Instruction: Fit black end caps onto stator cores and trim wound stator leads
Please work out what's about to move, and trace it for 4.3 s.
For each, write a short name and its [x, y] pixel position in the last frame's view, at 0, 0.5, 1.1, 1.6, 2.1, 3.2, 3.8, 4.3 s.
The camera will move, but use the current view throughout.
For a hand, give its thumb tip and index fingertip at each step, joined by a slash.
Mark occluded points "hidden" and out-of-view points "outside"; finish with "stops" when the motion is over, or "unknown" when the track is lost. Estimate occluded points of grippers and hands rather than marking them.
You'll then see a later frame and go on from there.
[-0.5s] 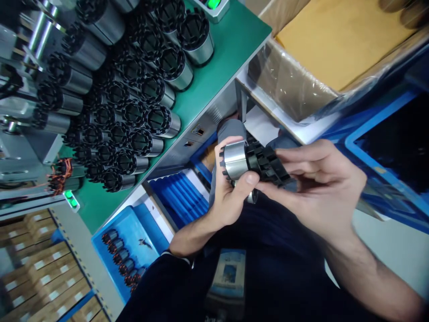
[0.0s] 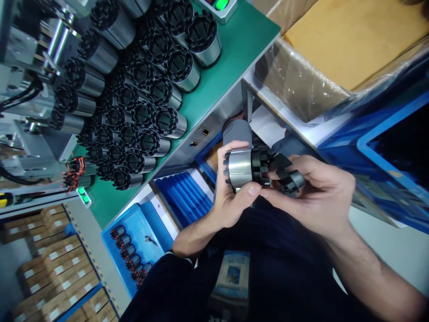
steel stator core: [243, 162] [244, 163] [248, 144] [226, 152] [207, 164] [179, 171] [213, 164] [274, 151]
steel stator core: [255, 198] [253, 199] [252, 180] [257, 194] [250, 196] [228, 182] [237, 189] hidden
black plastic end cap: [260, 167] [260, 165] [260, 140] [244, 149] [218, 163] [191, 166] [227, 161] [249, 156]
black plastic end cap: [292, 182] [292, 175] [321, 185] [319, 193] [296, 206] [250, 183] [251, 184] hidden
right hand: [254, 189]/[274, 183] [260, 195]/[265, 179] [295, 204]/[302, 194] [294, 210]/[314, 201] [291, 203]/[302, 188] [242, 209]/[256, 164] [242, 202]/[250, 165] [316, 191]/[351, 91]

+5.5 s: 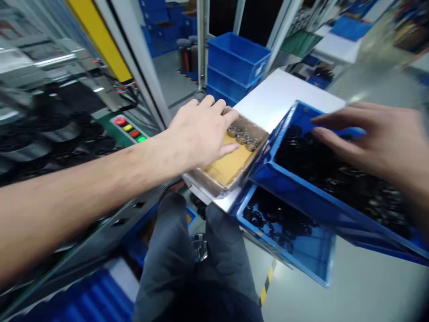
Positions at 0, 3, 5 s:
steel stator core: hidden outside [81, 283]
black plastic end cap: hidden [135, 291] [118, 252]
black plastic end cap: hidden outside [146, 292]
left hand: [238, 149]/[228, 122] [108, 320]/[134, 239] [62, 273]/[133, 260]
right hand: [319, 131]/[312, 126] [143, 320]/[132, 286] outside/[140, 294]

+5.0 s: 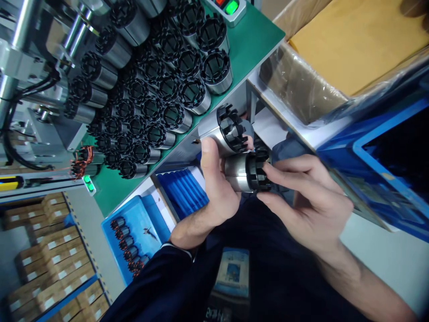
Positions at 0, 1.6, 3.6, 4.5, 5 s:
steel stator core: [216, 132] [227, 138] [198, 167] [214, 169] [257, 172]
steel stator core: [236, 173] [244, 180] [241, 183] [247, 185] [312, 194]
black plastic end cap: [232, 127] [246, 137] [214, 166] [231, 168] [243, 170]
black plastic end cap: [258, 171] [261, 184] [260, 184] [263, 184] [307, 177]
left hand: [194, 126]/[241, 143] [204, 134]/[247, 145] [197, 193]/[216, 140] [210, 188]/[224, 146] [264, 182]/[237, 155]
right hand: [251, 194]/[265, 165] [253, 207]/[274, 172] [250, 209]/[270, 169] [252, 203]/[263, 173] [336, 209]/[292, 176]

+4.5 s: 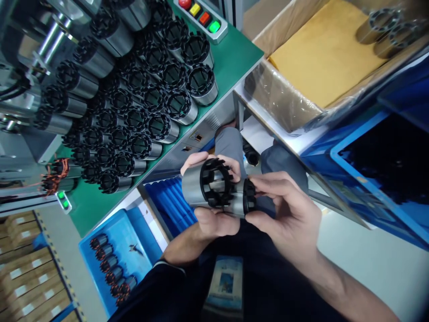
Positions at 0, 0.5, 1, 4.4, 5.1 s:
steel stator core: [200, 184] [245, 183] [270, 192] [231, 167] hidden
steel stator core: [235, 199] [297, 203] [276, 220] [243, 204] hidden
black plastic end cap: [217, 182] [232, 181] hidden [218, 166] hidden
black plastic end cap: [249, 197] [292, 186] hidden hidden hidden
black plastic end cap: hidden hidden hidden [306, 203] [246, 190]
left hand: [195, 205]/[210, 159] [252, 193]/[225, 166] [264, 180]/[281, 190] [217, 173]/[244, 174] unknown
right hand: [241, 215]/[250, 184] [318, 219]/[278, 185] [359, 160]/[350, 156] [270, 188]/[269, 162] [239, 217]/[251, 186]

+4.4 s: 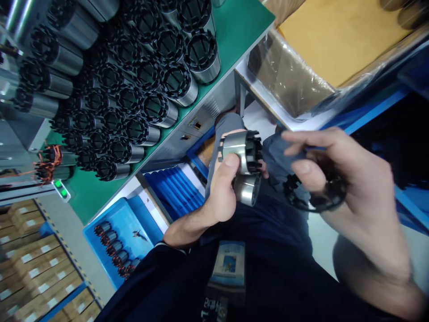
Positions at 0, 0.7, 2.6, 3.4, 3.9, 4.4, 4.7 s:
steel stator core: [235, 151] hidden outside outside outside hidden hidden
steel stator core: [247, 189] hidden [255, 170] hidden hidden hidden hidden
black plastic end cap: [253, 151] hidden outside outside outside hidden hidden
black plastic end cap: [315, 186] [251, 174] hidden hidden hidden hidden hidden
right hand: [276, 173]/[277, 145] [243, 202]/[259, 168] [261, 175]/[256, 160] unknown

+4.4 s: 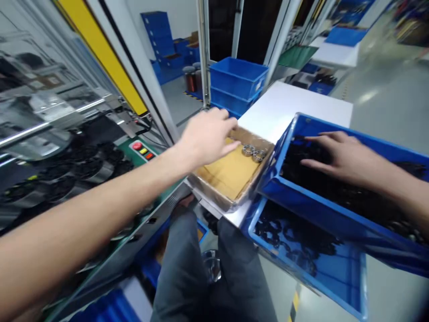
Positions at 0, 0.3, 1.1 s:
left hand: [236, 148]/[230, 133] [258, 152]/[247, 151] [255, 149]/[251, 149]
right hand: [301, 161]/[303, 146] [294, 167]/[288, 159] [317, 153]/[306, 147]

